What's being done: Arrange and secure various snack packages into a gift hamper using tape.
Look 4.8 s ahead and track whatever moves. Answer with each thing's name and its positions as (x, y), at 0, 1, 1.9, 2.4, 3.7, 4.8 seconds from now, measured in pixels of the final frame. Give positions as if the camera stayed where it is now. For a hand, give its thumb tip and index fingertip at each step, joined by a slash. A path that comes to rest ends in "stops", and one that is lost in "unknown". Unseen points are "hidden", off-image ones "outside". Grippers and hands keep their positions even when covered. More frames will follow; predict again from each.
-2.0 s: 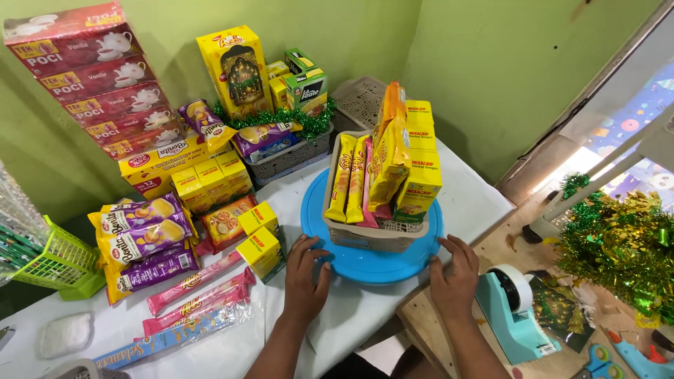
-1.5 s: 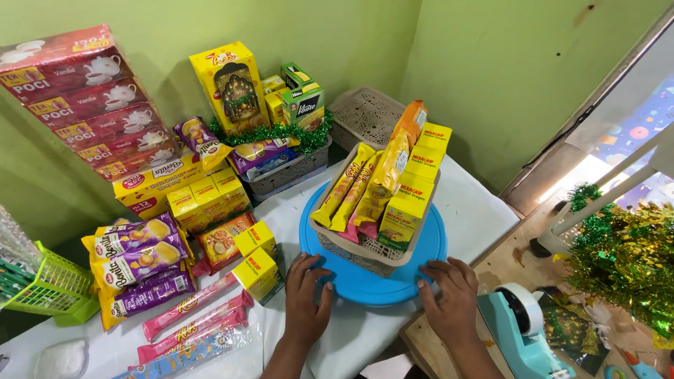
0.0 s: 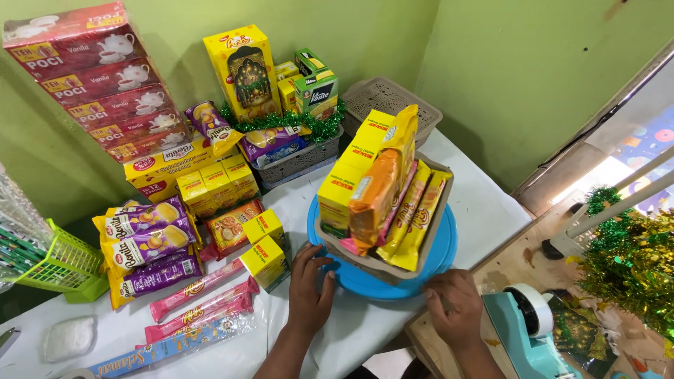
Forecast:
right hand: (431, 285)/(425, 287) (428, 289)/(423, 283) (424, 283)/(420, 276) (415, 292)/(411, 282) (376, 329)/(369, 301) (418, 281)/(417, 272)

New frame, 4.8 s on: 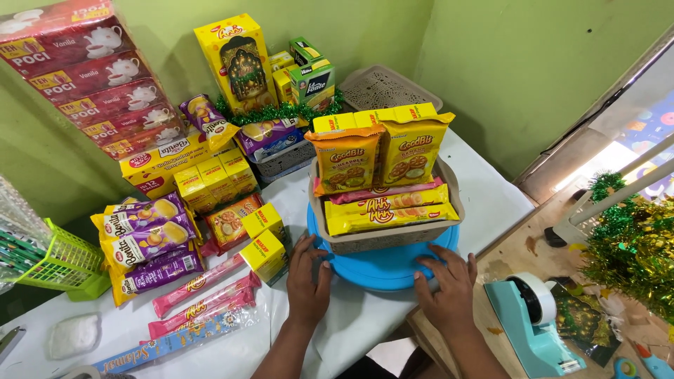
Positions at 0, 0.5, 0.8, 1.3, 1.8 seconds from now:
right hand: (419, 272)/(419, 263) (434, 262)/(443, 236) (432, 265)/(437, 244) (413, 282)/(412, 266) (385, 307)/(382, 284)

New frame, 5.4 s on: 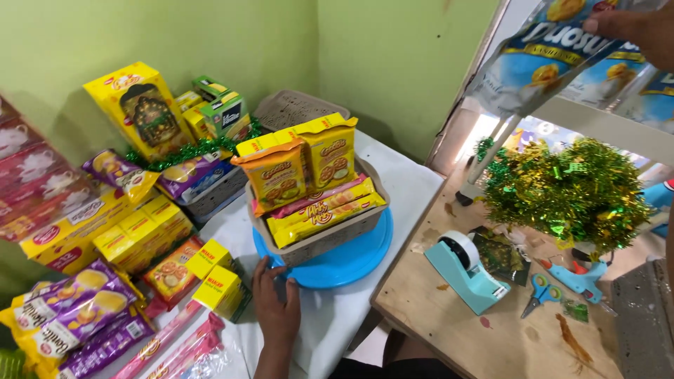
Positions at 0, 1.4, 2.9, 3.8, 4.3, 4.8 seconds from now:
blue and white Duosus snack pouch: hidden (280, 204) (281, 190) (229, 89) (248, 95) (244, 95)
left hand: (290, 279)/(284, 270) (270, 289)/(257, 274) (266, 223)/(259, 215) (222, 144)/(221, 125) (223, 137)/(232, 148) (222, 142)/(214, 166)

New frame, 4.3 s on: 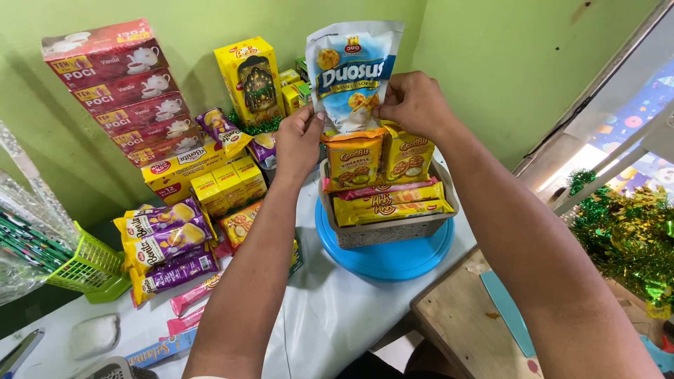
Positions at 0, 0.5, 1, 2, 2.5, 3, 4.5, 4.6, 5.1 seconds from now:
blue and white Duosus snack pouch: (353, 79) (349, 78) (348, 78) (351, 80) (358, 77) (360, 78) (424, 61) (433, 62) (433, 63)
left hand: (321, 113)/(325, 125) (318, 118)/(306, 138) (311, 118)/(317, 112) (315, 114)/(330, 129) (316, 117)/(330, 114) (296, 143)/(285, 125) (344, 279)/(346, 261) stops
right hand: (376, 115)/(392, 111) (372, 118)/(387, 115) (412, 114)/(414, 100) (454, 227)/(451, 217) (449, 233)/(445, 225) (444, 241)/(441, 231) (356, 323)/(358, 293) (352, 329)/(353, 299) (419, 284)/(431, 253)

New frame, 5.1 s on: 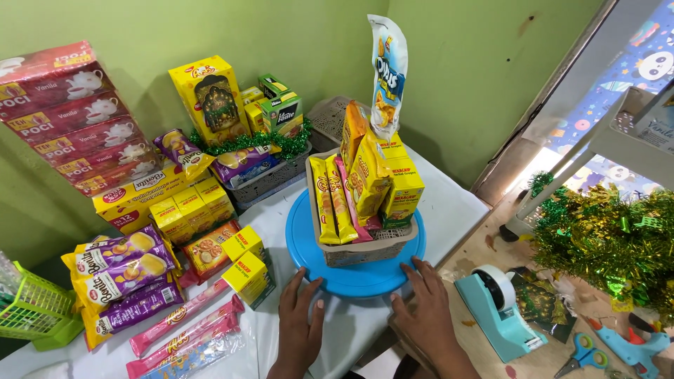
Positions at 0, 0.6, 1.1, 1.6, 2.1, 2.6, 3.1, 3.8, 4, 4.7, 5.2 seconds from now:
blue and white Duosus snack pouch: (388, 78) (407, 89) (425, 98) (425, 102) (435, 117) (432, 132) (431, 127) (434, 114) (432, 115) (425, 102) (425, 99)
left hand: (319, 301)/(320, 281) (321, 302)/(318, 278) (317, 303)/(321, 281) (317, 306)/(320, 281) (316, 307)/(318, 278) (313, 307)/(319, 280) (317, 313)/(328, 289) (315, 315)/(318, 289) stops
right hand: (394, 297)/(404, 264) (366, 324)/(374, 287) (335, 347)/(335, 305) (381, 309)/(392, 271) (343, 342)/(349, 296) (345, 351)/(344, 308) (371, 342)/(370, 301) (402, 306)/(408, 286) (405, 300)/(413, 286) (422, 264)/(422, 252) (402, 290)/(404, 268)

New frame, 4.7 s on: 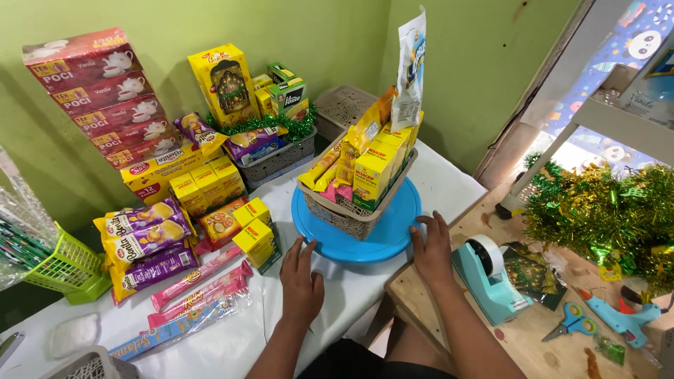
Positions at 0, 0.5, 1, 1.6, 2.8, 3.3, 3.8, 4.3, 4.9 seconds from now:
blue and white Duosus snack pouch: (411, 69) (409, 69) (392, 62) (379, 54) (342, 60) (341, 62) (333, 63) (329, 65) (386, 53)
left hand: (315, 273)/(314, 242) (315, 274)/(321, 243) (325, 277)/(339, 255) (327, 274)/(335, 251) (314, 266)/(314, 238) (313, 267)/(317, 240) (317, 267)/(322, 241) stops
right hand: (414, 228)/(416, 219) (394, 248)/(396, 229) (388, 254)/(390, 239) (383, 257)/(380, 250) (404, 235)/(410, 217) (395, 248)/(394, 240) (404, 238)/(404, 229) (400, 241)/(400, 229) (347, 291)/(342, 277)

